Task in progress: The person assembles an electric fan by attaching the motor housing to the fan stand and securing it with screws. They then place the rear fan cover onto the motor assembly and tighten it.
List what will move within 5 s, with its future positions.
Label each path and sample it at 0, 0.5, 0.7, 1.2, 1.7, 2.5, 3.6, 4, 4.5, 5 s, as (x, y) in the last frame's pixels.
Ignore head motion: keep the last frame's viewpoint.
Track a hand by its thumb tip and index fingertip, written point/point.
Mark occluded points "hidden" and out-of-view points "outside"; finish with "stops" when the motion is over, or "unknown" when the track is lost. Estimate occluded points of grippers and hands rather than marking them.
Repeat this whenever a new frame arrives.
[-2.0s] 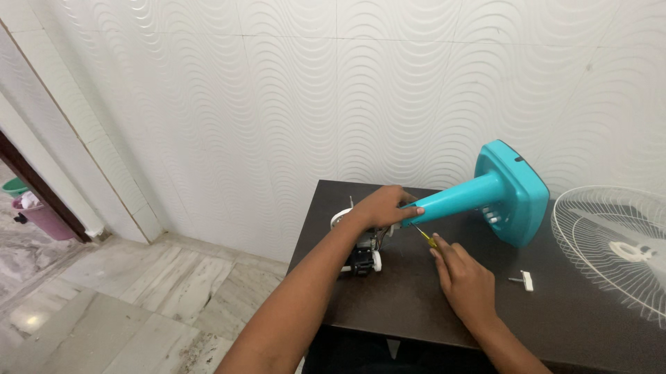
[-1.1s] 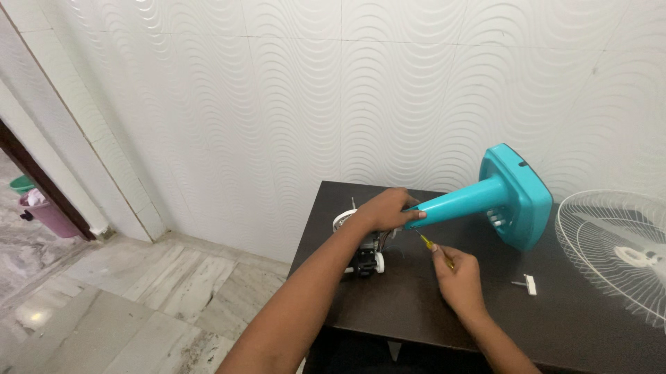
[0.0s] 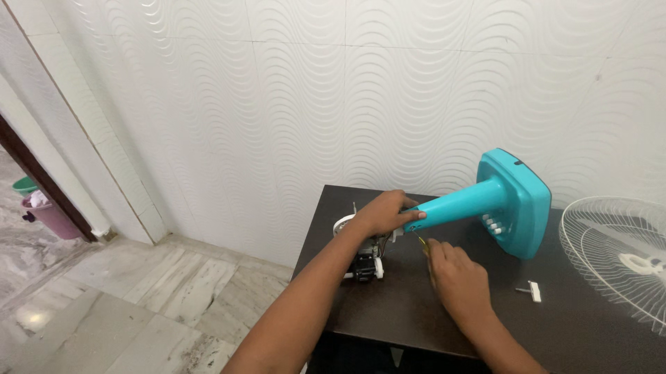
teal fan stand: (490, 196) (492, 195) (493, 195) (494, 195) (490, 196) (498, 201) (508, 238) (502, 233) stops
fan motor with white vented plate: (366, 249) (367, 249) (367, 249) (366, 249) (365, 250) (367, 252) (365, 259) (362, 238) stops
yellow screwdriver: (426, 248) (430, 241) (425, 240) (428, 236) (427, 238) (455, 275) hidden hidden hidden (574, 285)
left hand: (425, 216)/(417, 212) (427, 217)/(418, 214) (428, 218)/(419, 211) (427, 218)/(422, 208) (424, 216)/(415, 214) (426, 224)/(419, 212) (410, 223)/(397, 196) (376, 237)/(351, 209) (382, 236)/(374, 220) (381, 251)/(368, 208)
right hand: (424, 251)/(433, 243) (432, 237)/(427, 240) (425, 250)/(426, 238) (428, 234)/(430, 231) (430, 247)/(434, 231) (456, 283)/(468, 287) (515, 279)/(567, 266) (507, 266)/(560, 253) (521, 268)/(563, 258) (576, 289)/(583, 293)

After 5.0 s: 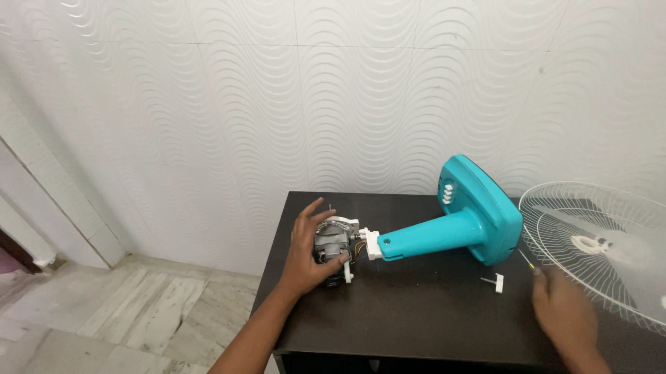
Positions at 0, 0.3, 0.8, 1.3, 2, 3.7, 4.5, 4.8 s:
fan motor with white vented plate: (333, 242) (340, 247) (347, 241) (347, 240) (343, 235) (333, 245) stops
yellow screwdriver: (534, 269) (528, 279) (529, 279) (530, 280) (526, 286) stops
white plastic motor cover: hidden hidden outside outside outside hidden hidden (384, 279)
left hand: (348, 257)/(332, 214) (361, 288)/(354, 228) (368, 275)/(358, 225) (371, 274)/(358, 227) (382, 263)/(373, 225) (418, 292)/(427, 275) (441, 307)/(430, 250) (413, 316)/(360, 237)
right hand: (536, 271)/(543, 274) (524, 284)/(539, 275) (519, 281)/(536, 277) (518, 282)/(536, 277) (559, 272)/(573, 271) unknown

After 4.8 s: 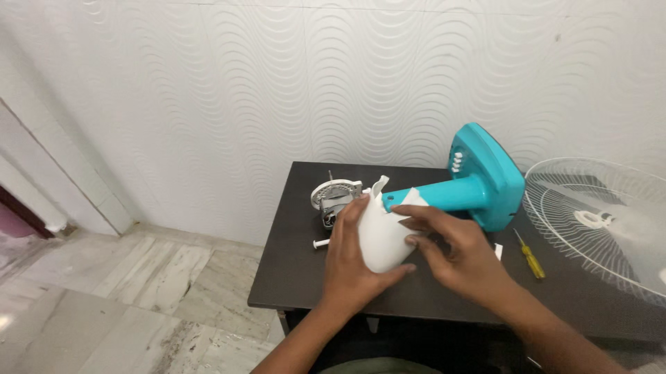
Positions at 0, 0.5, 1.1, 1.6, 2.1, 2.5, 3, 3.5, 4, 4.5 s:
fan motor with white vented plate: (335, 204) (335, 204) (331, 202) (331, 200) (330, 203) (328, 203) (324, 190) (324, 166) (324, 162) (326, 172)
white plastic motor cover: (387, 229) (280, 253) (292, 241) (290, 234) (254, 242) (268, 244) (266, 243) (280, 238) (307, 217) (312, 220)
left hand: (414, 270)/(365, 193) (288, 257)/(264, 211) (294, 241)/(275, 209) (298, 270)/(262, 227) (257, 264)/(223, 238) (267, 266)/(237, 241) (261, 258)/(238, 241) (269, 252)/(250, 231) (314, 255)/(289, 222) (319, 254)/(289, 218)
right hand: (413, 241)/(398, 202) (395, 220)/(398, 179) (370, 220)/(365, 174) (360, 221)/(361, 183) (352, 190)/(361, 183) (332, 188)/(341, 192) (335, 176)/(343, 169) (348, 151)/(343, 145) (352, 149)/(342, 140) (349, 164)/(340, 143)

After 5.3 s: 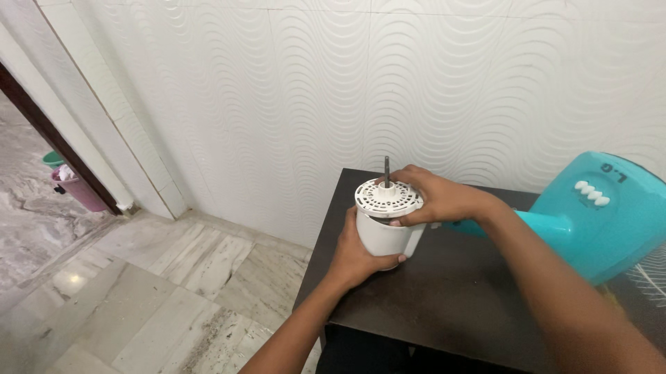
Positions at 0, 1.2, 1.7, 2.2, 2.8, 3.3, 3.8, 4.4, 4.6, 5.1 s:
teal fan stand: (557, 232) (566, 240) (586, 259) (594, 272) (587, 271) (586, 269) (582, 266) (585, 269) (589, 267) (591, 273)
fan motor with white vented plate: (387, 204) (392, 206) (405, 201) (439, 203) (436, 199) (438, 195) (438, 191) (434, 185) (417, 184) (396, 183)
white plastic motor cover: (385, 236) (382, 233) (397, 227) (420, 223) (417, 218) (418, 213) (416, 208) (414, 204) (400, 204) (384, 210)
left hand: (403, 257)/(365, 204) (405, 252)/(367, 196) (425, 244)/(374, 177) (436, 250)/(414, 188) (428, 239)/(420, 190) (431, 235)/(421, 186) (430, 232)/(424, 187) (429, 223)/(410, 171) (417, 225)/(390, 170) (401, 219)/(373, 175)
right hand: (399, 226)/(391, 182) (386, 229)/(385, 187) (394, 217)/(400, 180) (431, 205)/(431, 186) (432, 198)/(431, 183) (433, 196)/(439, 184) (432, 191)/(437, 181) (435, 181)/(433, 177) (420, 187)/(421, 175) (445, 256)/(462, 193)

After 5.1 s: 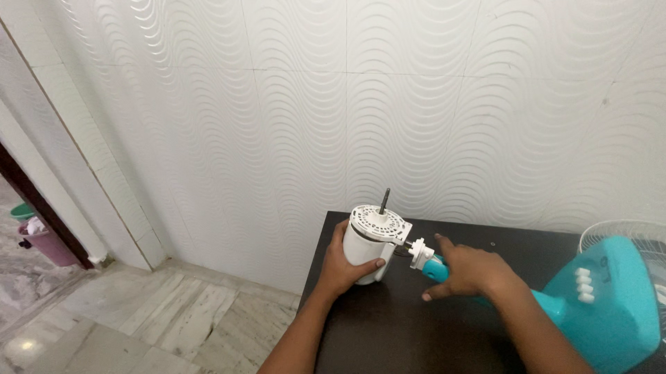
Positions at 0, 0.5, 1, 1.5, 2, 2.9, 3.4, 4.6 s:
teal fan stand: (559, 311) (566, 307) (563, 291) (540, 285) stops
fan motor with white vented plate: (377, 226) (373, 223) (364, 219) (350, 216) (385, 234) (392, 240) (391, 244) (386, 237)
white plastic motor cover: (366, 252) (368, 252) (369, 250) (356, 245) (379, 264) (385, 274) (386, 278) (389, 271)
left hand: (383, 262)/(355, 219) (381, 256)/(355, 223) (379, 249)/(348, 222) (370, 241)/(336, 219) (391, 270)/(369, 228) (389, 262)/(365, 216) (390, 270)/(361, 217) (369, 242)/(366, 210)
right hand: (427, 297)/(439, 235) (458, 292)/(438, 235) (460, 284)/(439, 230) (446, 293)/(418, 253) (402, 273)/(400, 215) (397, 272)/(404, 233) (387, 284)/(374, 237) (386, 282)/(378, 222)

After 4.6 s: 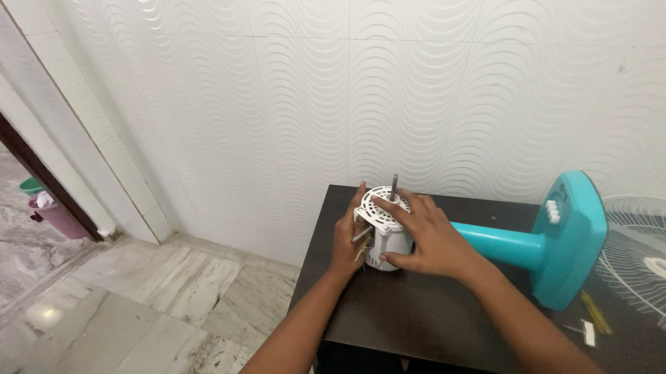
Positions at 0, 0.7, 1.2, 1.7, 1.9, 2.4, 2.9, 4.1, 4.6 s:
fan motor with white vented plate: (385, 211) (386, 213) (393, 215) (392, 215) (391, 214) (403, 221) (407, 223) (402, 212) (392, 209)
left hand: (368, 216)/(364, 184) (329, 207)/(348, 181) (386, 236)/(373, 191) (380, 226)/(372, 193) (377, 222)/(373, 192) (401, 261)/(387, 196) (406, 257)/(392, 206) (372, 210)/(366, 192) (375, 220)/(360, 184)
right hand: (384, 255)/(376, 196) (374, 261)/(404, 213) (378, 263)/(406, 213) (379, 265)/(406, 215) (378, 265)/(408, 216) (403, 249)/(436, 206) (406, 248)/(433, 211) (398, 247)/(428, 215) (379, 261)/(415, 212)

